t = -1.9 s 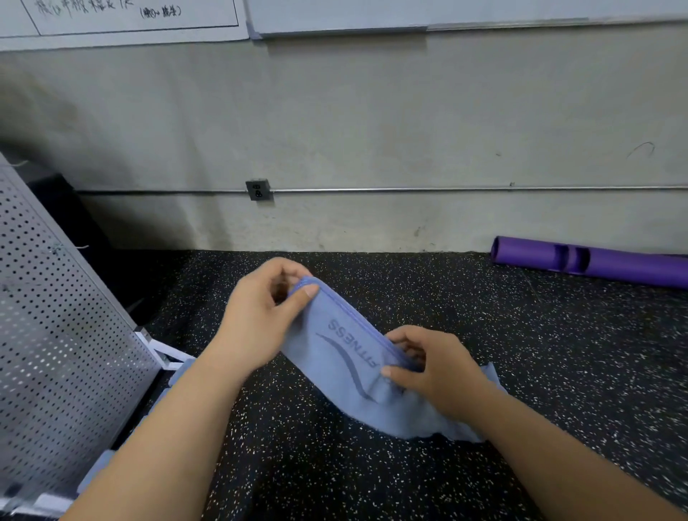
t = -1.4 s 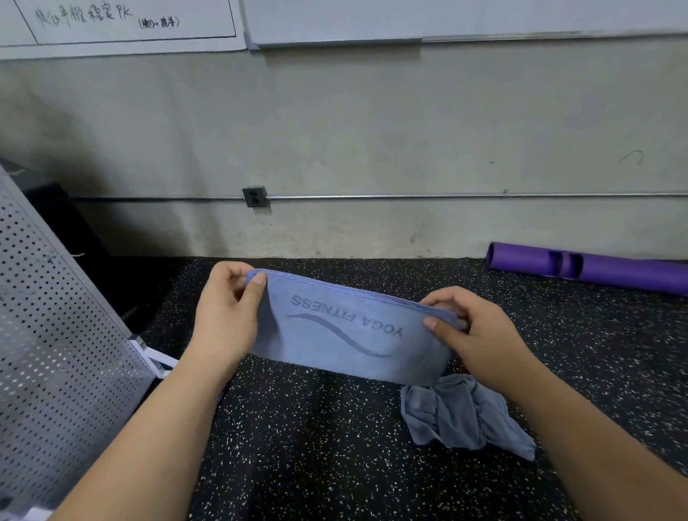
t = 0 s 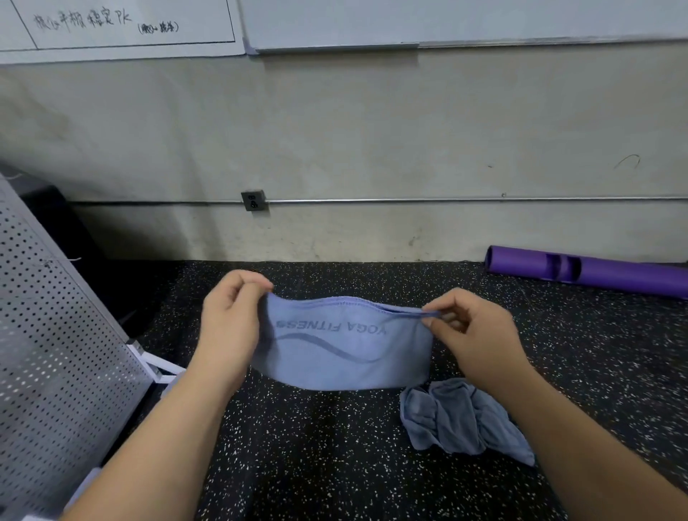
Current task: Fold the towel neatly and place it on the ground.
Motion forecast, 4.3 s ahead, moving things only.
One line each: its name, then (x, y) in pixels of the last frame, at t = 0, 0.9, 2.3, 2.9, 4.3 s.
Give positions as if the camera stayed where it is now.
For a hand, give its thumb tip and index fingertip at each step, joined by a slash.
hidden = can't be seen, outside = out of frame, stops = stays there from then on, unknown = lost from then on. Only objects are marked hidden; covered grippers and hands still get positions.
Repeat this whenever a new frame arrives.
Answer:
blue Yoga Fitness towel: (344, 345) (372, 399) (378, 383) (372, 324) (395, 354)
left hand: (258, 291)/(272, 289) (368, 343)/(378, 338) (373, 335)/(384, 330) (298, 281)/(296, 288) (297, 317)/(297, 310)
right hand: (428, 323)/(426, 316) (402, 338)/(396, 326) (400, 336)/(399, 309) (470, 298)/(478, 293) (481, 310)/(485, 306)

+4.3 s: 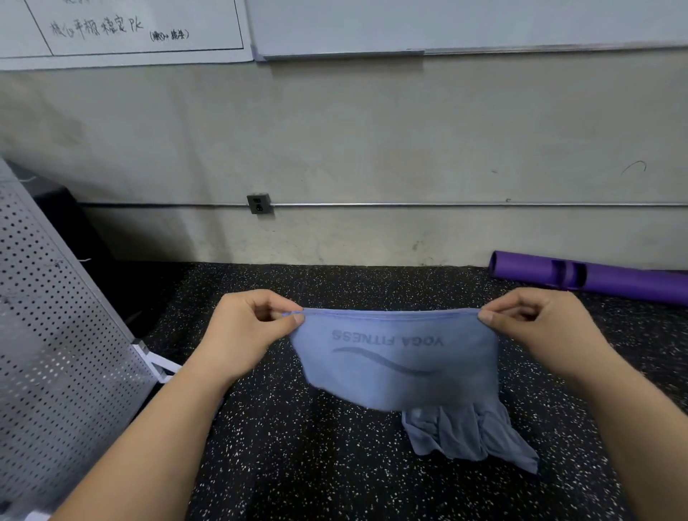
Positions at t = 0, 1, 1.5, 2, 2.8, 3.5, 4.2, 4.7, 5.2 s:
blue Yoga Fitness towel: (396, 358) (385, 339) (387, 342) (377, 333) (390, 339) (383, 342) (385, 327) (381, 331) (384, 323)
left hand: (299, 319)/(299, 313) (285, 310)/(293, 306) (283, 296)/(290, 286) (301, 322)/(305, 298) (302, 334)/(307, 306) (296, 337)/(305, 317) (294, 329)/(299, 299) (290, 320)/(296, 314) (285, 301)/(292, 310)
right hand: (482, 315)/(485, 311) (476, 312)/(476, 304) (482, 293)/(466, 292) (458, 335)/(447, 301) (472, 323)/(460, 310) (468, 341)/(455, 311) (476, 335)/(461, 298) (470, 328)/(460, 317) (479, 309)/(469, 317)

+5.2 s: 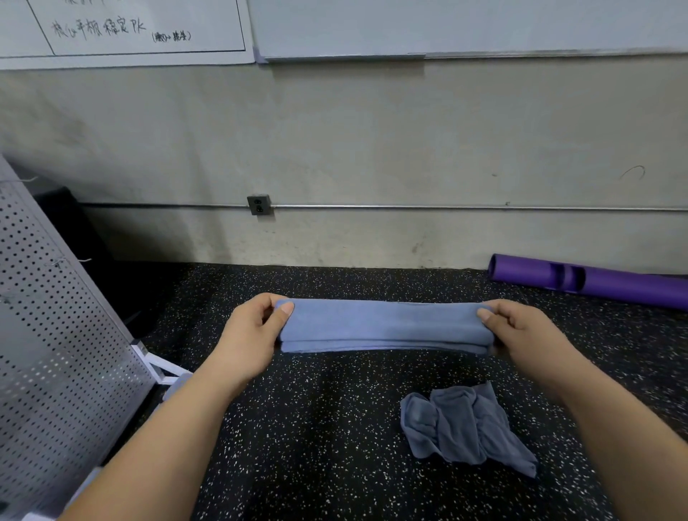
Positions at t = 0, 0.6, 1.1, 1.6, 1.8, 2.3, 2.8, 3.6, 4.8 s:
blue Yoga Fitness towel: (385, 325) (378, 349) (414, 398) (396, 377) (407, 366) (392, 372) (390, 380) (393, 374) (381, 362)
left hand: (286, 303)/(293, 313) (295, 385)/(307, 367) (414, 374)/(407, 348) (388, 330)/(371, 304) (407, 364)/(373, 291) (379, 338)/(350, 279) (377, 354)/(363, 285) (384, 376)/(382, 318) (372, 342)/(355, 298)
right hand: (479, 312)/(469, 320) (453, 298)/(434, 284) (416, 320)/(406, 308) (409, 334)/(420, 275) (423, 321)/(430, 271) (405, 351)/(396, 305) (408, 339)/(402, 299) (402, 380)/(394, 320) (390, 370)/(407, 300)

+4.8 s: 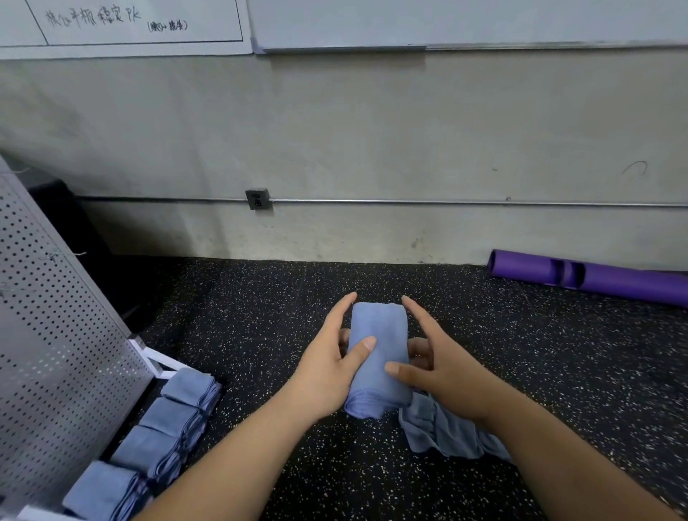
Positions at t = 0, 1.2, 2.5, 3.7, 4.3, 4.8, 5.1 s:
blue Yoga Fitness towel: (378, 358) (249, 419) (143, 446) (143, 452) stops
left hand: (370, 337)/(353, 293) (233, 432)/(217, 405) (124, 469)/(85, 450) (124, 483)/(96, 469) (192, 456)/(164, 427) (346, 440)/(328, 394) (412, 470)/(396, 421)
right hand: (388, 365)/(406, 295) (243, 428)/(244, 391) (153, 446)/(127, 430) (132, 465)/(116, 443) (198, 424)/(192, 390) (364, 423)/(367, 378) (440, 460)/(444, 417)

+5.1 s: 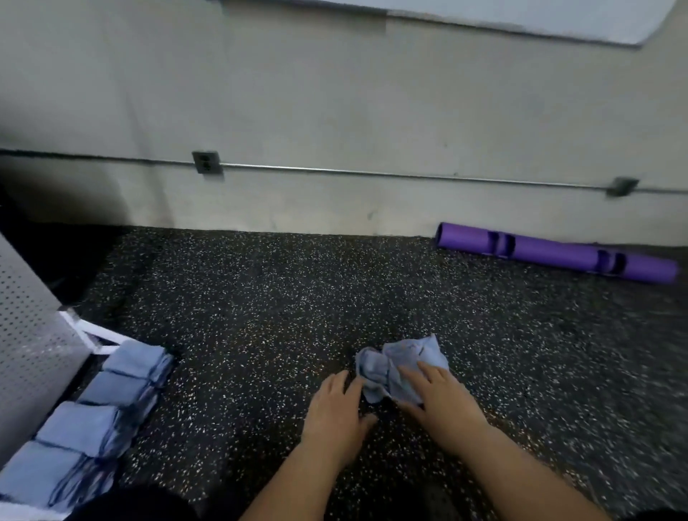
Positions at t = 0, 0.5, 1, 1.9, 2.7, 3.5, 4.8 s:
blue towel: (396, 366) (396, 366) (396, 366) (424, 343) (370, 367) (339, 354) (366, 326)
left hand: (374, 410)/(358, 370) (385, 425)/(373, 390) (378, 404)/(371, 377) (396, 348)/(384, 313) (371, 271)/(370, 279) (327, 276)/(331, 269) (321, 271)/(324, 257)
right hand: (398, 398)/(401, 363) (431, 423)/(434, 394) (401, 398)/(406, 381) (446, 299)/(441, 294) (404, 303)/(388, 293) (340, 280)/(344, 297) (383, 274)/(386, 279)

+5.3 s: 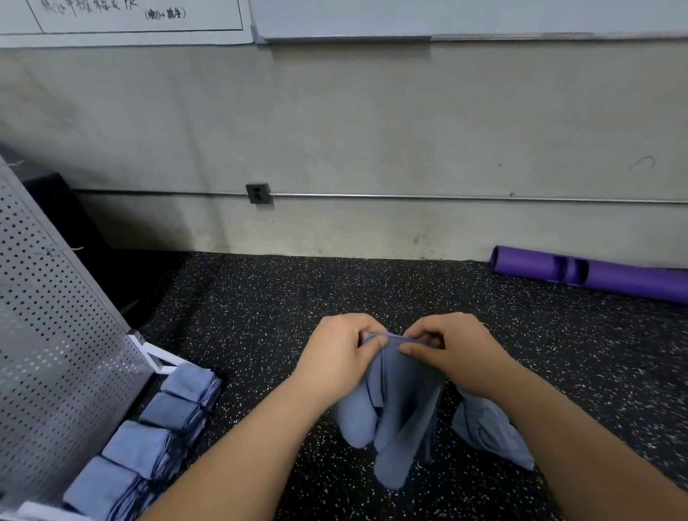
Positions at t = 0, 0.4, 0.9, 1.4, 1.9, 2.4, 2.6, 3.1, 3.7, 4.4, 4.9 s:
blue towel: (396, 403) (386, 363) (403, 416) (369, 363) (386, 374) (319, 374) (337, 367) (381, 408) (392, 376) (383, 380) (399, 406)
left hand: (383, 337)/(386, 339) (314, 304)/(318, 306) (393, 348)/(395, 348) (343, 318)/(348, 327) (324, 316)/(328, 322) (331, 313)/(335, 320) (351, 312)/(355, 319) (349, 315)/(352, 321) (339, 314)/(333, 315) (383, 326)/(388, 324) (378, 322)/(387, 322)
right hand: (402, 350)/(405, 352) (442, 336)/(442, 337) (402, 346)/(400, 351) (435, 347)/(436, 348) (430, 348)/(452, 337) (439, 330)/(435, 328) (403, 343)/(397, 324) (414, 343)/(405, 345) (434, 321)/(436, 335) (404, 332)/(384, 327) (396, 330)/(398, 326)

